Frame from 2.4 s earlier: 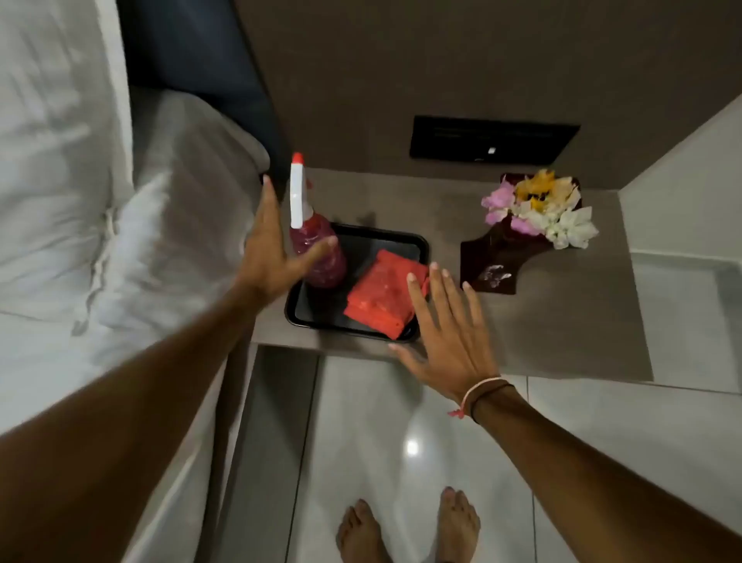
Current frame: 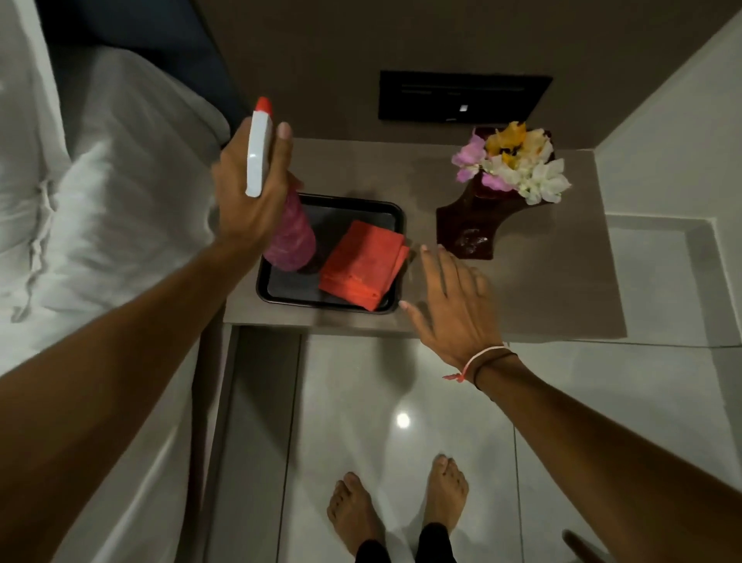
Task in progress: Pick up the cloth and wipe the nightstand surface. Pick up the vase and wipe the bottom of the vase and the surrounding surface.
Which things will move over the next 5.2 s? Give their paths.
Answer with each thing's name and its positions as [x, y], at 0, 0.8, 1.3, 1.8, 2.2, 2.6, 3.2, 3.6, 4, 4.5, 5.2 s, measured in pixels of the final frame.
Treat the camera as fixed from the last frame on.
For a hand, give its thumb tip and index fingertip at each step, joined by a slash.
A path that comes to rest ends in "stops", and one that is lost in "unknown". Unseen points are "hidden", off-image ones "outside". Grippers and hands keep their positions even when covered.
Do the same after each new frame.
pink spray bottle: [282, 215] [283, 199] stops
red folded cloth: [364, 265] [355, 263] [454, 304] [553, 326] [531, 273] [496, 205] [503, 239] [485, 223] [490, 266] [487, 218] [502, 290]
dark red vase with flowers: [488, 202] [488, 202] [488, 202] [488, 202] [486, 186] [491, 163] [490, 173] [492, 168] [491, 179] [498, 165] [506, 200]
left hand: [282, 125]/[286, 143] [253, 255]/[223, 240] [395, 285]/[371, 251] [542, 226]/[564, 147] [523, 162]/[556, 111] [525, 135]/[541, 90] [526, 135]/[547, 87] [525, 136]/[545, 88] [528, 139]/[557, 87] [527, 131]/[552, 82] [530, 187]/[557, 136]
right hand: [406, 300]/[431, 251] [358, 261]/[376, 255] [441, 311]/[473, 315] [538, 324]/[547, 323] [522, 269]/[535, 278] [476, 218]/[487, 184] [489, 263]/[535, 225] [462, 246]/[480, 214] [472, 293]/[496, 252] [470, 246]/[474, 210] [487, 321]/[511, 273]

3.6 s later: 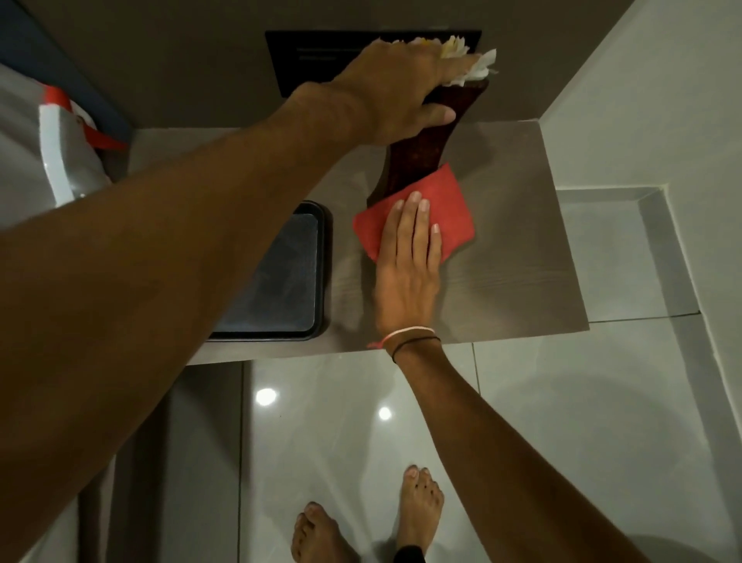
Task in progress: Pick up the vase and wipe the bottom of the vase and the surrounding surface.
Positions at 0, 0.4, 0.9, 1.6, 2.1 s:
red folded cloth: [414, 218] [425, 271] [415, 213] [439, 300] [358, 290]
dark red vase with flowers: [417, 149] [416, 162] [422, 145] [432, 189] [410, 187]
left hand: [447, 104]/[465, 39] [451, 108]/[479, 36] [449, 98]/[473, 30] [458, 170]/[484, 101] [307, 193]/[262, 84]
right hand: [393, 248]/[409, 206] [409, 304]/[433, 252] [399, 248]/[403, 202] [429, 337]/[450, 277] [375, 285]/[376, 261]

